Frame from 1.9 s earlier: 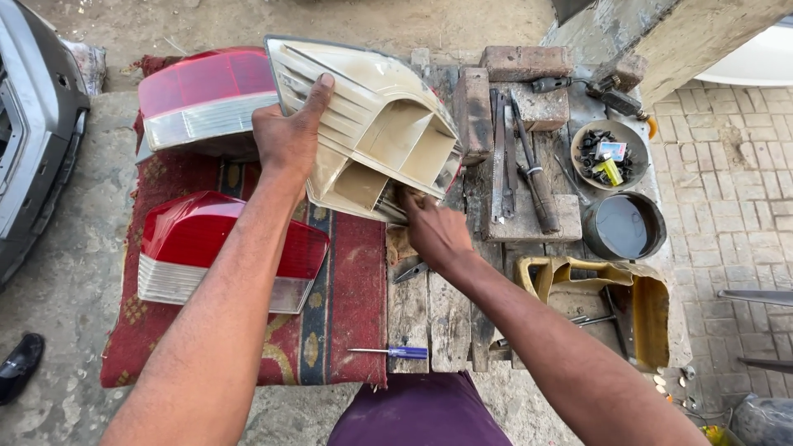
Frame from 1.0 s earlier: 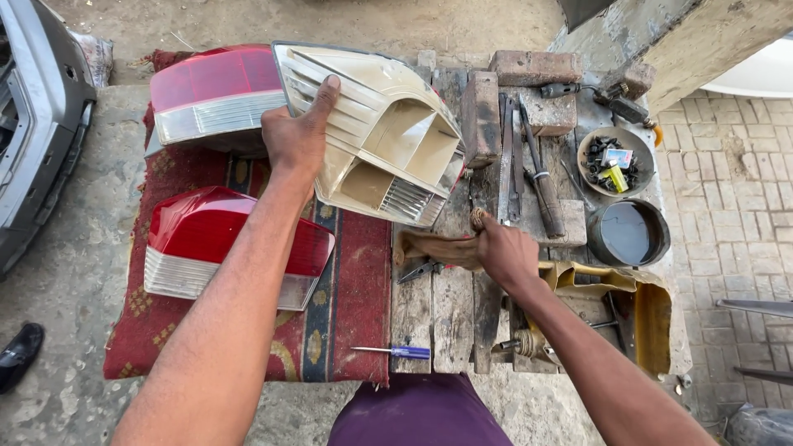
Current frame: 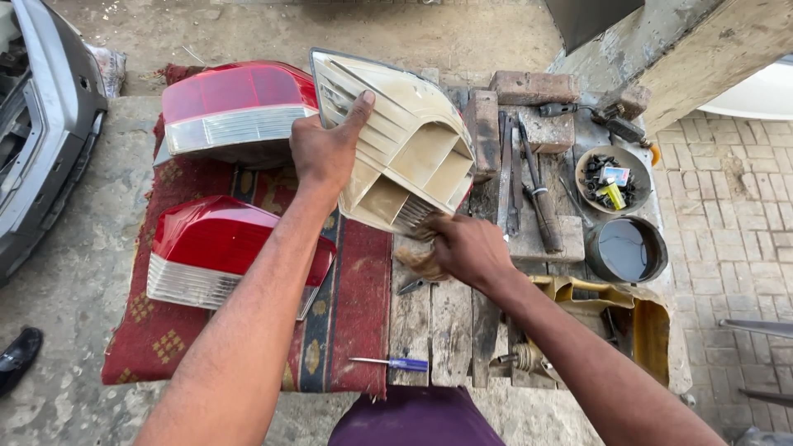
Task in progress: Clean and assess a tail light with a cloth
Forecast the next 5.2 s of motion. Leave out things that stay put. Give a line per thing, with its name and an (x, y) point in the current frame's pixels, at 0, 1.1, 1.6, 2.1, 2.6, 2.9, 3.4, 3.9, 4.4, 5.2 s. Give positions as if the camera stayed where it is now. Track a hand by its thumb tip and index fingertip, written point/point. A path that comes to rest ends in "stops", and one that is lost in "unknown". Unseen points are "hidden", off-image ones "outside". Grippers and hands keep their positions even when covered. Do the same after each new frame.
brown cloth rag: (421, 250) (418, 282) stops
blue-handled screwdriver: (395, 363) (384, 348) (448, 220) (426, 235) (446, 225) (418, 238) (447, 218) (430, 231) (429, 245) (428, 228)
left hand: (371, 106)/(360, 138) (360, 92)/(321, 146) (356, 100)/(343, 141) (353, 94)/(314, 143) (359, 93)/(327, 142) (362, 93)/(329, 141) (361, 92)/(333, 139) (367, 92)/(331, 141) (361, 92)/(335, 138) (363, 101)/(354, 131)
right hand: (440, 241)/(429, 232) (392, 360)/(386, 337) (453, 232)/(442, 212) (428, 233)/(419, 223) (445, 229)/(439, 212) (423, 241)/(416, 228) (439, 220)/(436, 205) (437, 235)/(426, 222) (426, 242)/(417, 226) (417, 228)/(408, 220)

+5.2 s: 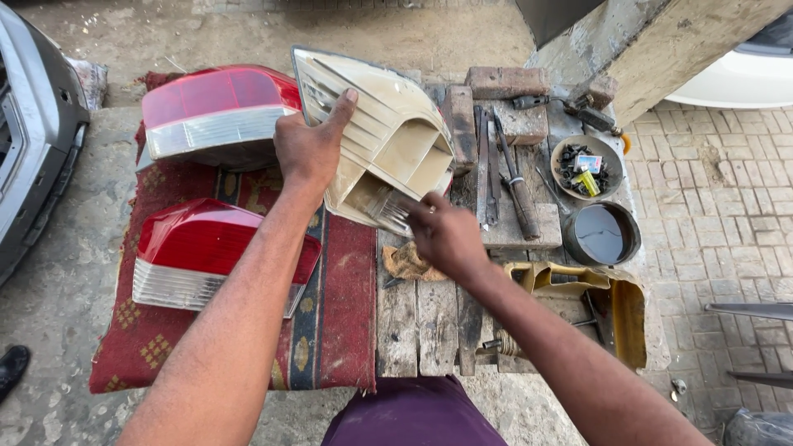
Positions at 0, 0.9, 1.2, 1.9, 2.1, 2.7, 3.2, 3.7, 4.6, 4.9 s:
blue-handled screwdriver: (414, 213) (398, 229) (419, 212) (401, 214) (397, 213) (405, 206) (412, 211) (396, 210) (428, 218) (430, 246)
left hand: (348, 96)/(342, 126) (353, 97)/(337, 140) (353, 95)/(340, 134) (346, 93)/(333, 137) (349, 96)/(334, 137) (349, 104)/(337, 137) (345, 105)/(335, 127) (355, 98)/(344, 128) (346, 101)/(335, 128) (337, 98)/(322, 141)
right hand: (406, 220)/(397, 212) (411, 236)/(396, 227) (420, 223)/(426, 204) (390, 231)/(390, 220) (385, 231)/(386, 218) (405, 221)/(408, 209) (412, 225)/(412, 220) (403, 217)/(407, 216) (425, 233)/(429, 221) (443, 271)/(450, 258)

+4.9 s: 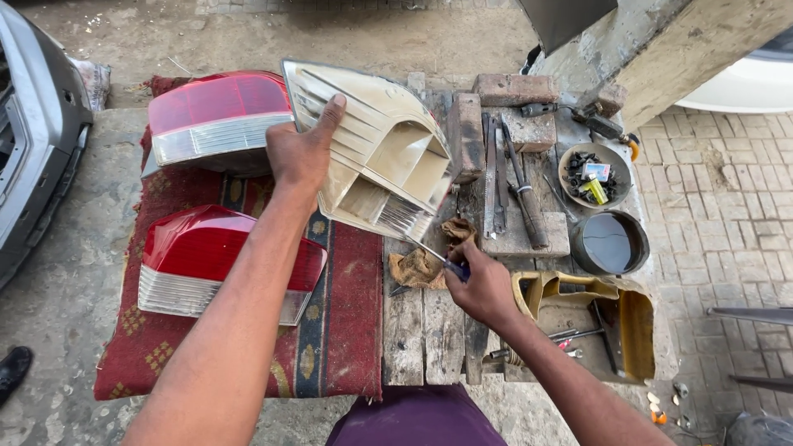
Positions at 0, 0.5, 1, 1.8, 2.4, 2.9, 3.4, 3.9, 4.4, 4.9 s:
beige tail light housing: (372, 146) (444, 173) (463, 166) (411, 143) (372, 147) (368, 148) (376, 143) (389, 137) (381, 141) (387, 133)
brown cloth rag: (424, 264) (424, 264) (424, 264) (465, 252) (478, 238) (486, 278) (447, 251) (401, 225) (403, 217) (403, 208)
blue-handled screwdriver: (441, 259) (493, 278) (483, 279) (492, 288) stops
left hand: (342, 103)/(327, 146) (456, 180)/(406, 194) (477, 180)/(428, 183) (413, 121)/(382, 147) (340, 103)/(319, 145) (338, 101)/(321, 140) (348, 99)/(335, 133) (373, 104)/(355, 136) (362, 100)/(349, 130) (372, 100)/(357, 127)
right hand: (447, 275)/(453, 262) (462, 298)/(466, 289) (458, 298)/(463, 290) (444, 269)/(453, 260) (464, 237)/(465, 224) (452, 249)/(445, 225) (432, 225)/(441, 220) (370, 246)/(360, 206) (405, 227)/(416, 216) (385, 226)/(361, 198)

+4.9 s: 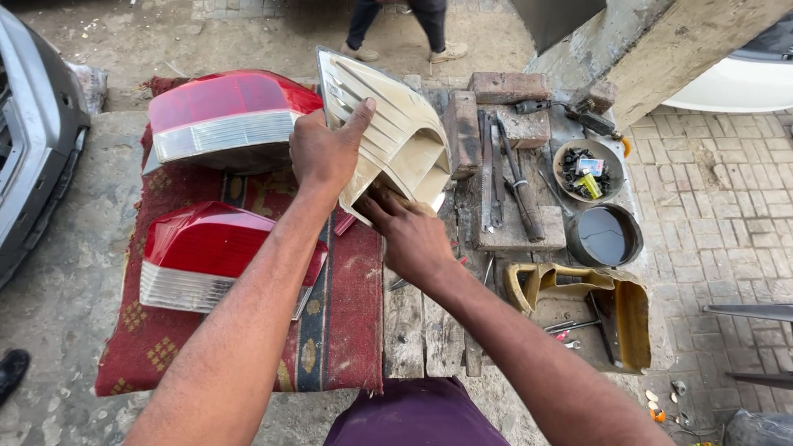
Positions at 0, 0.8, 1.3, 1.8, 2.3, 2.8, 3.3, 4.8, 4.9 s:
brown cloth rag: (406, 207) (402, 207) (414, 212) (417, 217) (402, 215) (383, 209) (380, 211) (391, 221) (389, 224)
left hand: (372, 105)/(357, 131) (369, 109)/(358, 138) (369, 113)/(350, 147) (379, 110)/(358, 148) (370, 111)/(348, 146) (377, 109)/(353, 149) (373, 110)/(345, 151) (381, 111)/(347, 155) (385, 113)/(349, 157)
right hand: (386, 228)/(362, 200) (417, 252)/(374, 202) (405, 253)/(360, 198) (394, 244)/(356, 207) (413, 249)/(404, 232) (398, 255)/(369, 234) (387, 255)/(361, 229) (390, 250)/(355, 214) (387, 254)/(351, 213)

